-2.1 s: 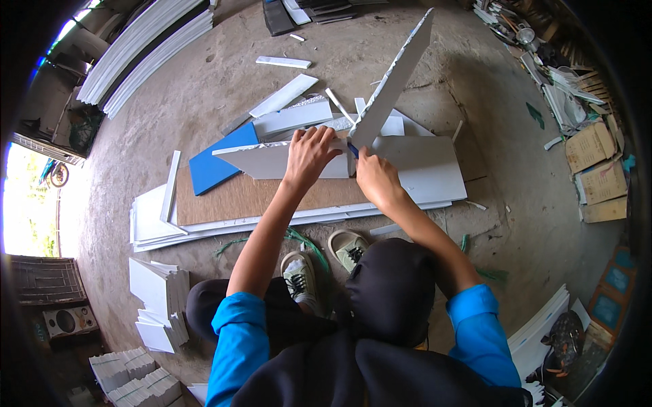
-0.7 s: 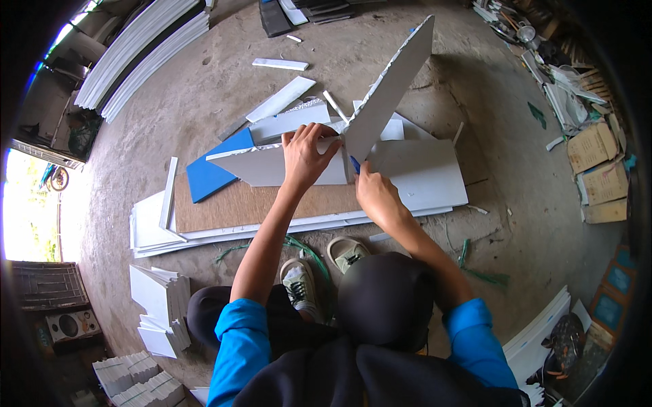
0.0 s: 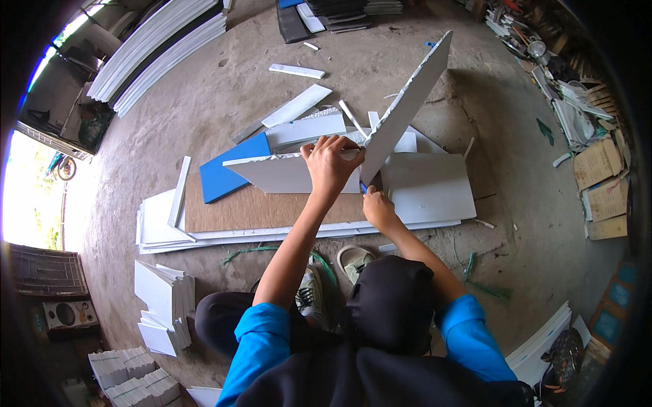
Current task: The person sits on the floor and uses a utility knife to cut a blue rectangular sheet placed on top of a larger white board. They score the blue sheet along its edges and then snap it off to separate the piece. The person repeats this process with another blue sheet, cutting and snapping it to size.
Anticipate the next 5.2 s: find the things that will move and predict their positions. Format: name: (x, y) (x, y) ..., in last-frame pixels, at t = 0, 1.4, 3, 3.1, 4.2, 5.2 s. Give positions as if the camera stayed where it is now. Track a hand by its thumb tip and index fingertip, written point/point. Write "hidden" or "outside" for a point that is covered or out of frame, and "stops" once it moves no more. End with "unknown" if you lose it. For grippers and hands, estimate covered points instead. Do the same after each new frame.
blue utility knife: (364, 188) (365, 196) (396, 209) stops
blue rectangular sheet: (226, 171) (226, 171) (226, 171) (226, 171) (226, 171) (220, 133)
small white foam board piece: (288, 174) (286, 172) (259, 160) (258, 164) (297, 203) (295, 204)
long white foam board piece: (405, 107) (397, 115) (388, 117) stops
left hand: (362, 152)/(353, 151) (358, 150)/(347, 143) (192, 139)/(202, 138) (195, 140)/(203, 138) (256, 226)/(245, 217) (214, 185)/(214, 181)
right hand: (365, 197)/(371, 196) (365, 203)/(372, 199) (343, 116)/(346, 92) (326, 115)/(329, 89) (329, 178)/(335, 158) (273, 119)/(277, 121)

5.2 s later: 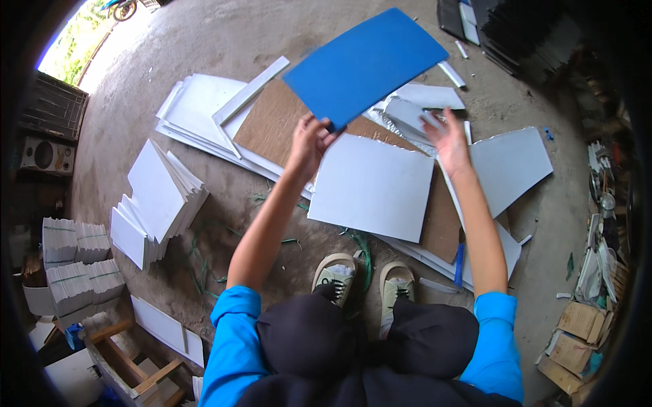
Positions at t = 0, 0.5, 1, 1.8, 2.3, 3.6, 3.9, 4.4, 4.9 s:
blue rectangular sheet: (365, 67) (400, 111) (379, 202) (371, 199) (370, 200) (376, 172) (376, 178) (375, 169) (383, 72)
small white foam board piece: (372, 187) (372, 187) (372, 187) (376, 159) (377, 159) (381, 144) (380, 159) (384, 141) (455, 43)
left hand: (325, 119)/(320, 112) (352, 168)/(357, 163) (339, 147)/(336, 135) (319, 184)/(314, 172) (319, 184)/(313, 173) (315, 164)/(306, 143) (314, 170)/(311, 152) (310, 155)/(307, 136) (342, 92)/(303, 69)
right hand: (444, 109)/(437, 110) (423, 153)/(420, 140) (433, 216)/(425, 194) (424, 204)/(437, 193) (423, 205)/(439, 193) (440, 190)/(450, 175) (434, 195)/(442, 186) (438, 187)/(447, 177) (448, 159)/(449, 156)

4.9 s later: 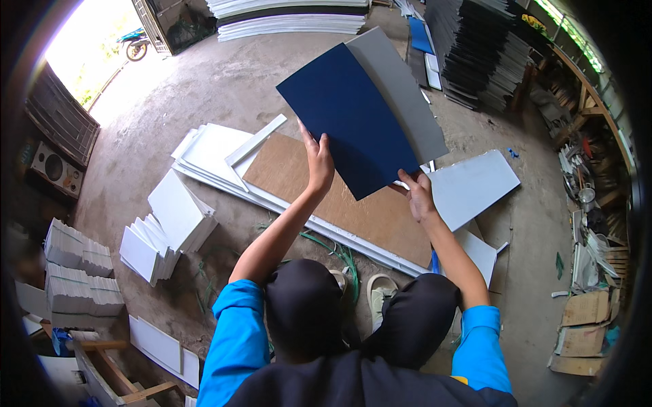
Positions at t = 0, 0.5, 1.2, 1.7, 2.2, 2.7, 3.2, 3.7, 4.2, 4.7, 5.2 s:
blue rectangular sheet: (351, 120) (334, 203) stops
small white foam board piece: (397, 92) (369, 194) (370, 192) (371, 189) (370, 191) (368, 189) (369, 189) (373, 189) (370, 188) (377, 199) (377, 199)
left hand: (325, 133)/(300, 119) (313, 200)/(306, 185) (318, 209)/(307, 191) (324, 188)/(315, 169) (336, 174)/(329, 161) (336, 258)/(317, 220) (338, 256)/(317, 222) (320, 213)/(298, 197) (333, 258)/(328, 226) (364, 226)/(378, 205) (366, 212)/(370, 198)
right hand: (400, 171)/(403, 172) (385, 227)/(386, 228) (364, 213)/(374, 202) (366, 213)/(376, 201) (365, 213)/(374, 201) (364, 212)/(373, 200) (365, 212)/(374, 200) (369, 211)/(378, 199) (372, 211)/(379, 199) (430, 263)/(438, 254) (443, 272)/(446, 263)

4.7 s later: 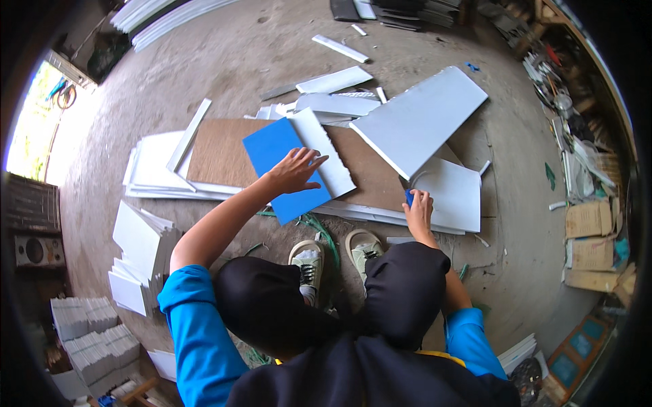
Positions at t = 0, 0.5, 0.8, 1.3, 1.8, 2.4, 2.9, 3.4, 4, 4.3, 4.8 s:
blue utility knife: (409, 196) (423, 205) (407, 190) (337, 141) (305, 129) (294, 124) (302, 133) (339, 202) (310, 135) (301, 132) (306, 144)
left hand: (317, 187)/(325, 160) (314, 172)/(315, 154) (276, 162)/(272, 148) (306, 182)/(290, 140) (312, 191)/(293, 143) stops
right hand: (407, 204)/(412, 192) (423, 210)/(425, 199) (409, 183)/(398, 182) (335, 136)/(343, 150) (308, 136)/(316, 135) (300, 137)/(306, 132) (296, 130)/(304, 131) (343, 211)/(351, 212) (308, 136)/(314, 133) (296, 130)/(303, 127) (298, 133)/(304, 132)

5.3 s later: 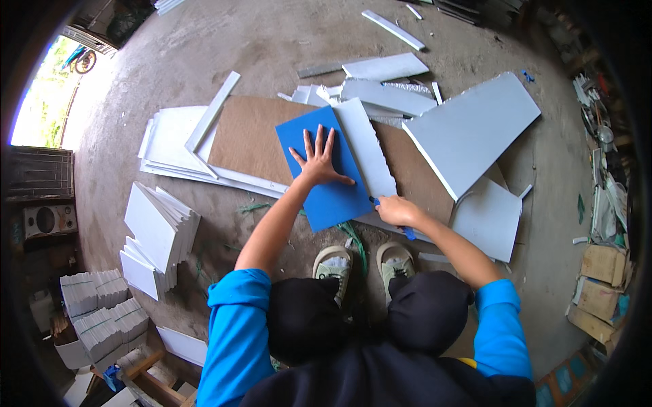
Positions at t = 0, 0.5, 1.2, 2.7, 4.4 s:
blue utility knife: (391, 216) (346, 130) (375, 198) (375, 194) (381, 220)
right hand: (378, 201)/(383, 200) (337, 121)/(345, 117) (361, 183)/(365, 181) (359, 177)/(363, 179) (372, 205)/(377, 200)

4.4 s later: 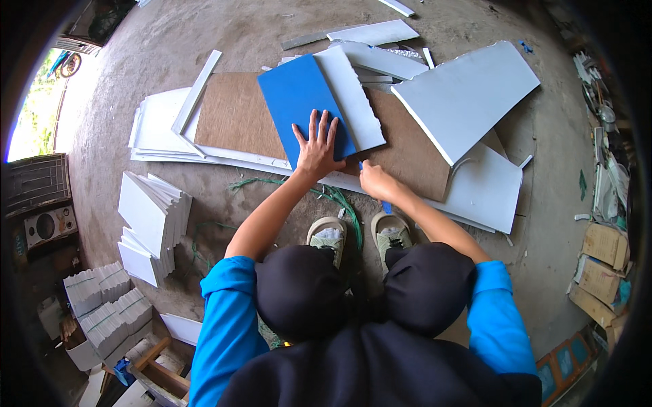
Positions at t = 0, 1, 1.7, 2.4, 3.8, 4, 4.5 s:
blue utility knife: (375, 188) (325, 80) (347, 116) (379, 180) (420, 48) (475, 40) (504, 106)
small white foam board piece: (349, 99) (349, 99) (349, 99) (349, 99) (360, 70) (395, 57) (415, 155)
left hand: (343, 164)/(335, 119) (347, 169)/(329, 120) (346, 166)/(328, 119) (346, 159)/(327, 115) (303, 129)/(284, 107) (294, 78)/(263, 54) (396, 83)/(379, 55)
right hand: (364, 173)/(369, 168) (313, 69)/(322, 70) (331, 102)/(334, 110) (369, 168)/(374, 164) (400, 39)/(417, 32) (448, 24)/(470, 21) (488, 90)/(501, 88)

